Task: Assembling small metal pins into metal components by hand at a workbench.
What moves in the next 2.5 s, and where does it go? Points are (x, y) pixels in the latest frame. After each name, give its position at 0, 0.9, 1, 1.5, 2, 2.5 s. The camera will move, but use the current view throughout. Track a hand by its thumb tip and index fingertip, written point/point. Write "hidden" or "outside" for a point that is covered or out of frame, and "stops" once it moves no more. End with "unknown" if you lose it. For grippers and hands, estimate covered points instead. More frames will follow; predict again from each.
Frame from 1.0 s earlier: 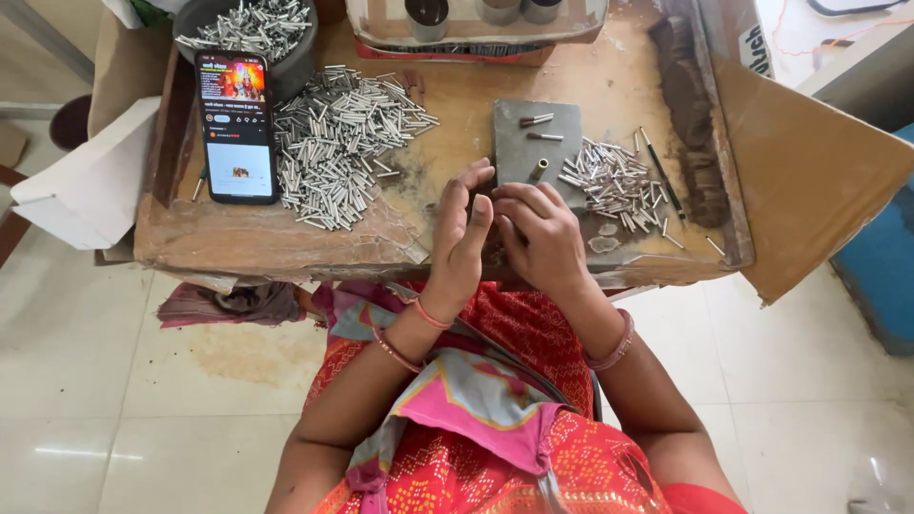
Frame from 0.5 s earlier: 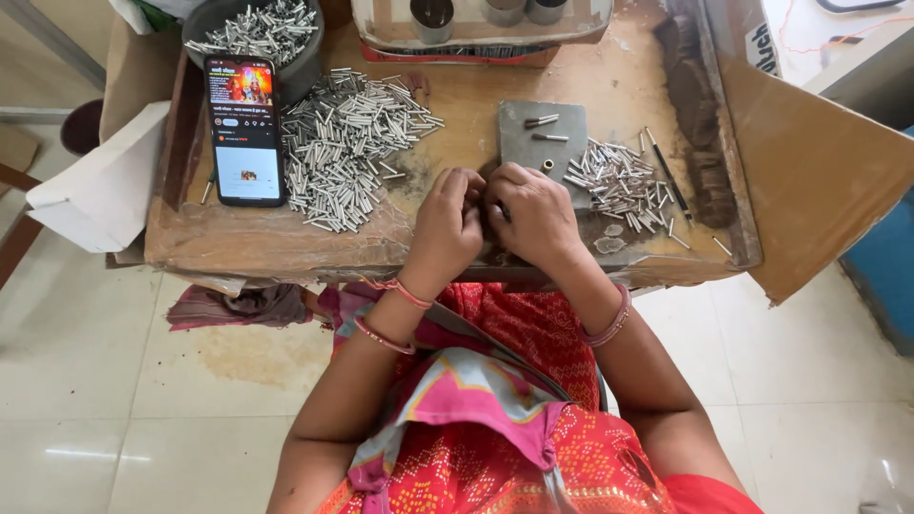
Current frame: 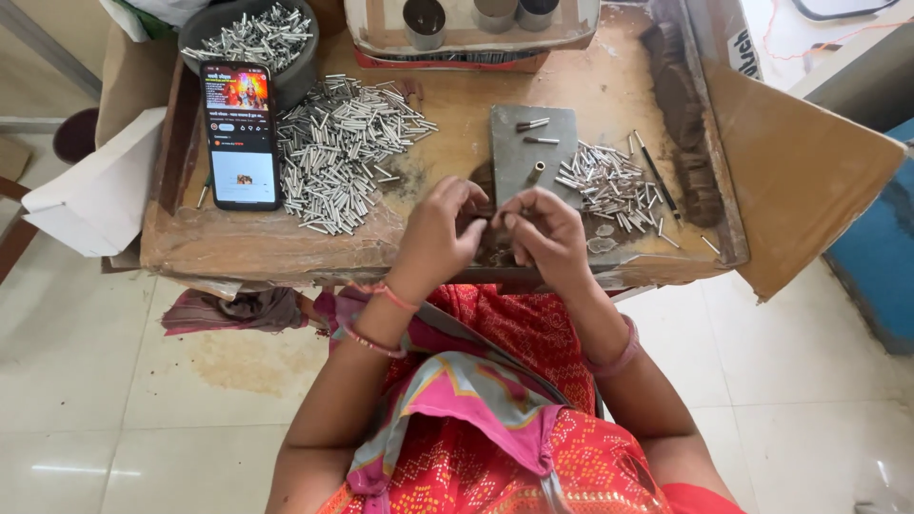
small dark brown clay-like piece: (488, 218) (508, 262) (514, 264) (553, 269) (526, 279) (525, 301)
left hand: (480, 226)/(479, 209) (505, 271)/(504, 274) (497, 262)/(495, 262) (397, 194)/(404, 182) (514, 273)/(519, 265) (520, 298)/(524, 281)
right hand: (512, 216)/(511, 213) (515, 278)/(516, 269) (521, 270)/(522, 262) (529, 258)/(533, 255) (543, 269)/(534, 267) (549, 282)/(542, 281)

